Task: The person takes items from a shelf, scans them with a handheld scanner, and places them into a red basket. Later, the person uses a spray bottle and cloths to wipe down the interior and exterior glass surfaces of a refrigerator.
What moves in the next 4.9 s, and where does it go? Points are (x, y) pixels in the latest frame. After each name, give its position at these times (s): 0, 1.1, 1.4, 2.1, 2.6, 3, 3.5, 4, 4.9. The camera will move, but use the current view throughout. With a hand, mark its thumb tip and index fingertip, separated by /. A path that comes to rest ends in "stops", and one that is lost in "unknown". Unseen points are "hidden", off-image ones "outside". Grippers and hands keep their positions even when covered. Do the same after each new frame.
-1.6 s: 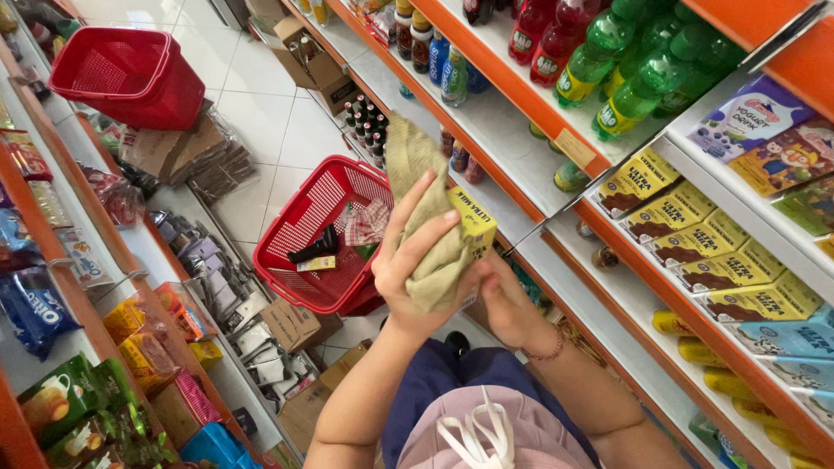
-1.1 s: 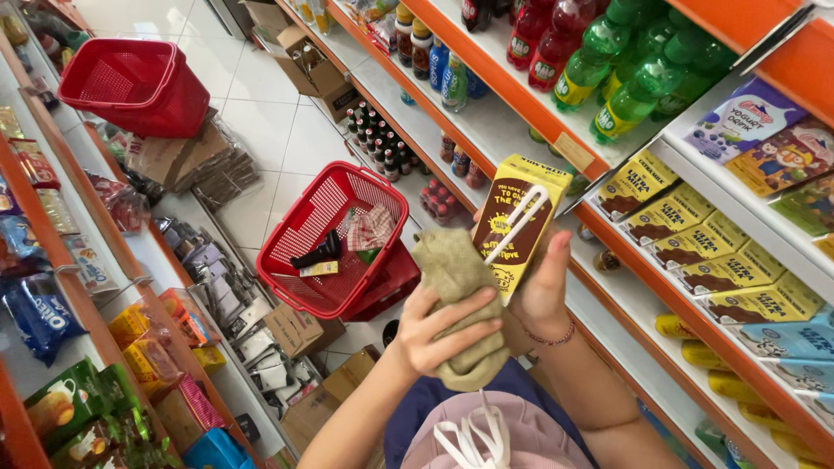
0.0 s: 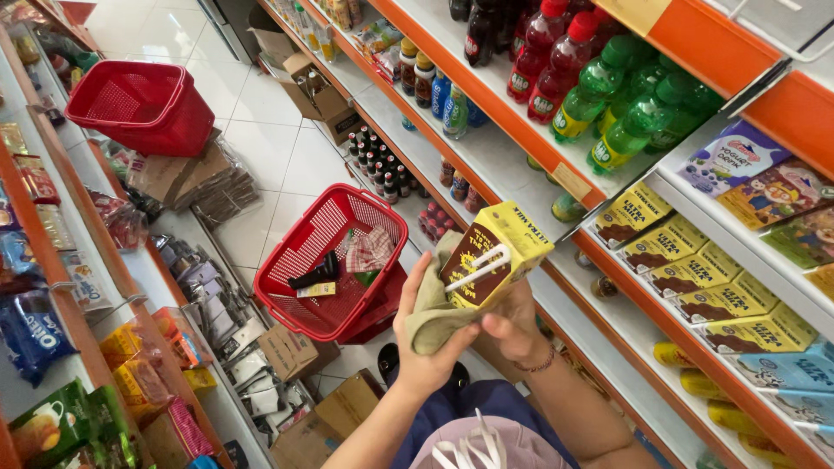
yellow Ultra Milk carton: (494, 255) (388, 215) (407, 209) (426, 214) (417, 229) (394, 213) (479, 247) (575, 260) (612, 309)
olive green cloth: (437, 302) (319, 233) (345, 259) (337, 302) stops
red and white checkered cloth: (369, 250) (369, 250) (369, 250) (386, 241) (368, 218) (370, 232) (468, 307) (578, 333) (571, 246)
left hand: (482, 334)/(432, 259) (350, 242)/(325, 225) (355, 256)/(337, 247) (402, 251)/(378, 238) (362, 235)/(352, 203) (379, 252)/(372, 234) (492, 338)/(489, 323) (609, 384)/(630, 377) (579, 257)/(597, 244)
right hand: (485, 316)/(483, 234) (376, 241)/(396, 189) (411, 207)/(410, 194) (425, 218)/(421, 204) (425, 220)/(437, 208) (396, 236)/(395, 214) (481, 277)/(465, 246) (612, 285)/(581, 253) (640, 329)/(579, 267)

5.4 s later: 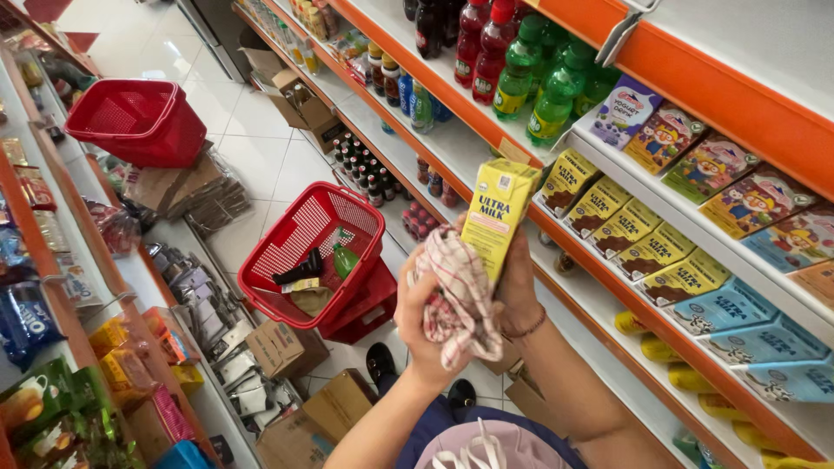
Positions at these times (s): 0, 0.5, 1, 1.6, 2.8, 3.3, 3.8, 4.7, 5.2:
yellow Ultra Milk carton: (496, 219) (466, 232) (456, 232) (331, 197) (331, 173) (317, 155) (355, 152) (609, 285) (603, 253)
red and white checkered cloth: (457, 296) (463, 303) (402, 250) (329, 244) (349, 254) stops
black handheld barcode scanner: (301, 270) (301, 270) (301, 270) (301, 270) (320, 250) (270, 213) (285, 236) (545, 258) (550, 238)
left hand: (497, 314)/(431, 279) (467, 322)/(469, 289) (387, 255)/(380, 226) (345, 243)/(336, 225) (325, 272)/(317, 252) (287, 247)/(287, 238) (301, 283)/(291, 264) (526, 305)/(555, 272) (532, 283)/(557, 251)
right hand: (526, 229)/(469, 217) (473, 271)/(438, 240) (478, 218)/(440, 196) (324, 236)/(346, 184) (334, 180)/(345, 173) (317, 164)/(336, 149) (349, 159)/(389, 136) (583, 295)/(625, 287) (580, 267)/(616, 260)

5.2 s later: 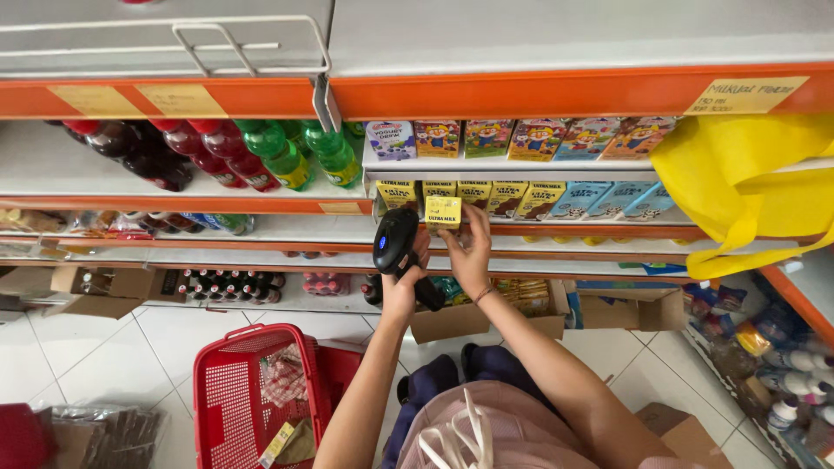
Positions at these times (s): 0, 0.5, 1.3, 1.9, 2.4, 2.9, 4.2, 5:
yellow Ultra Milk carton: (443, 212) (436, 203) (434, 200) (435, 203) (407, 203) stops
yellow Ultra Milk carton: (276, 444) (276, 444) (276, 444) (276, 444) (276, 444) (276, 444) (295, 389) (267, 356)
red and white checkered cloth: (284, 378) (284, 378) (284, 378) (284, 378) (284, 378) (284, 378) (294, 321) (274, 335)
black handheld barcode scanner: (396, 244) (393, 240) (399, 239) (404, 240) (413, 240) (319, 379) (279, 379) (279, 379)
left hand: (421, 275)/(415, 233) (418, 274)/(414, 230) (421, 273)/(418, 231) (426, 271)/(426, 241) (437, 268)/(429, 254) (344, 379)/(335, 377) (284, 386)/(292, 405) (273, 365)/(261, 366)
right hand: (441, 230)/(458, 203) (440, 226)/(457, 200) (445, 229)/(459, 200) (446, 225)/(460, 207) (447, 222)/(460, 206) (355, 295)/(351, 285) (288, 325)/(280, 328) (264, 367)/(247, 357)

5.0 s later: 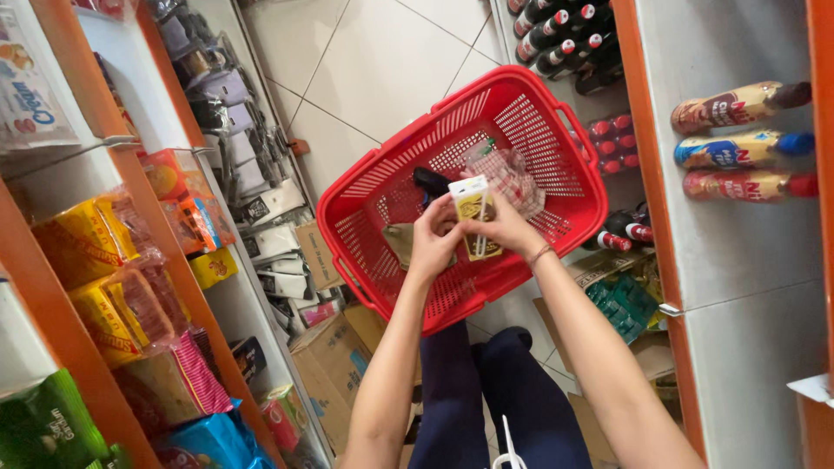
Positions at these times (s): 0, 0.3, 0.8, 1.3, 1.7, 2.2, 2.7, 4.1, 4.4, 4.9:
yellow Ultra Milk carton: (477, 218) (491, 218) (500, 239) (575, 425) outside outside outside outside hidden hidden
olive green cloth: (401, 242) (430, 259) (431, 261) hidden hidden hidden hidden hidden hidden hidden
left hand: (460, 224)/(447, 199) (424, 241)/(399, 206) (418, 252)/(408, 252) outside unknown
right hand: (463, 225)/(463, 180) (483, 210)/(477, 196) (529, 220)/(485, 202) (603, 427)/(539, 346) outside unknown

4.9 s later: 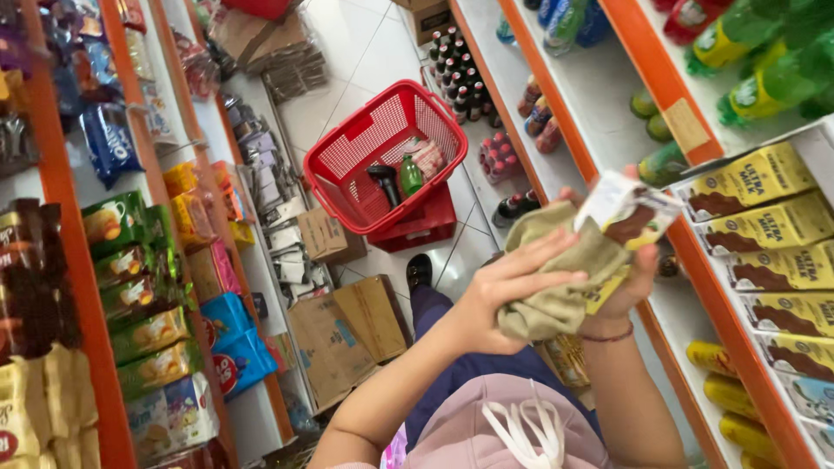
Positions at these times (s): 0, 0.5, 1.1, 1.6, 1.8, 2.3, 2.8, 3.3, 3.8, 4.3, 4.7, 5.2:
yellow Ultra Milk carton: (623, 234) (552, 202) (435, 186) (422, 123) (456, 121) (475, 122) (481, 141) (471, 152) (511, 172) (569, 202) (642, 239) (627, 212)
olive green cloth: (554, 274) (492, 240) (393, 168) (365, 125) (374, 148) (372, 184) stops
red and white checkered cloth: (425, 156) (425, 156) (425, 156) (425, 156) (425, 156) (425, 156) (428, 136) (450, 132) (507, 178) (600, 228) (616, 282) (598, 295)
left hand: (549, 326)/(572, 273) (511, 253)/(495, 217) (420, 195)/(409, 151) (383, 126)/(369, 117) (380, 154)/(365, 137) (436, 167)/(418, 140) (420, 138)/(414, 127) (456, 163)/(452, 117) (502, 219)/(511, 174) (569, 255)/(597, 218) (592, 300)/(603, 253) (591, 312)/(584, 271)
right hand: (647, 246)/(623, 179) (507, 223)/(535, 166) (431, 209)/(422, 158) (411, 140)/(432, 106) (449, 120)/(465, 109) (482, 119)/(478, 114) (488, 142)/(478, 132) (473, 171)/(463, 159) (519, 208)/(495, 189) (549, 261)/(553, 206) (637, 284)/(583, 230) (654, 235)/(669, 185)

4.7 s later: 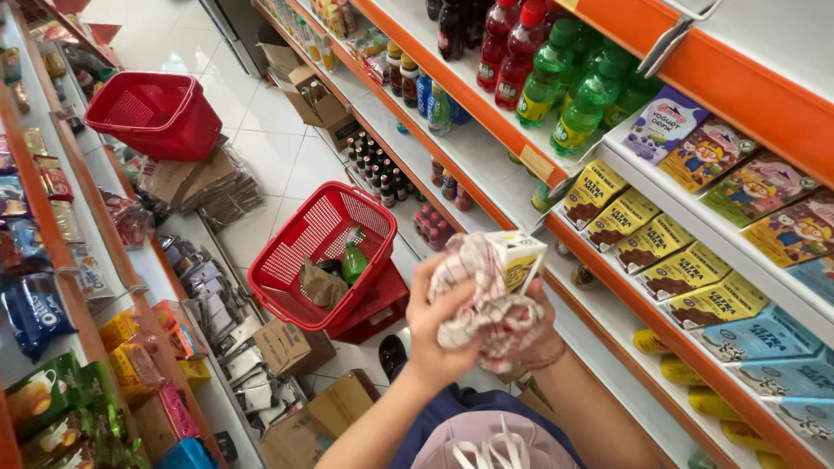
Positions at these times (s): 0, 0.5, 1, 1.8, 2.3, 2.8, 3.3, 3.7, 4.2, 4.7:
yellow Ultra Milk carton: (519, 258) (488, 241) (475, 322) (421, 205) (344, 198) (358, 172) (357, 179) (347, 188) (376, 197) (372, 196)
red and white checkered cloth: (485, 300) (478, 318) (443, 267) (397, 284) (343, 264) (332, 265) (322, 275) stops
black handheld barcode scanner: (330, 267) (330, 267) (330, 267) (330, 267) (330, 267) hidden hidden hidden (349, 263) (349, 268)
left hand: (485, 321)/(473, 280) (489, 332)/(466, 299) (472, 283)/(443, 246) (387, 288)/(365, 246) (329, 231)/(324, 217) (334, 256)/(312, 237) (338, 210)/(334, 206) (345, 180)/(336, 163) (350, 257)/(352, 260) (362, 260)/(344, 263)
right hand: (523, 296)/(478, 264) (507, 254)/(515, 212) (474, 313)/(465, 261) (440, 187)/(403, 179) (319, 221)/(333, 184) (363, 163)/(360, 161) (356, 184)/(365, 173) (358, 201)/(359, 196) (377, 202)/(374, 204) (371, 202)/(369, 203)

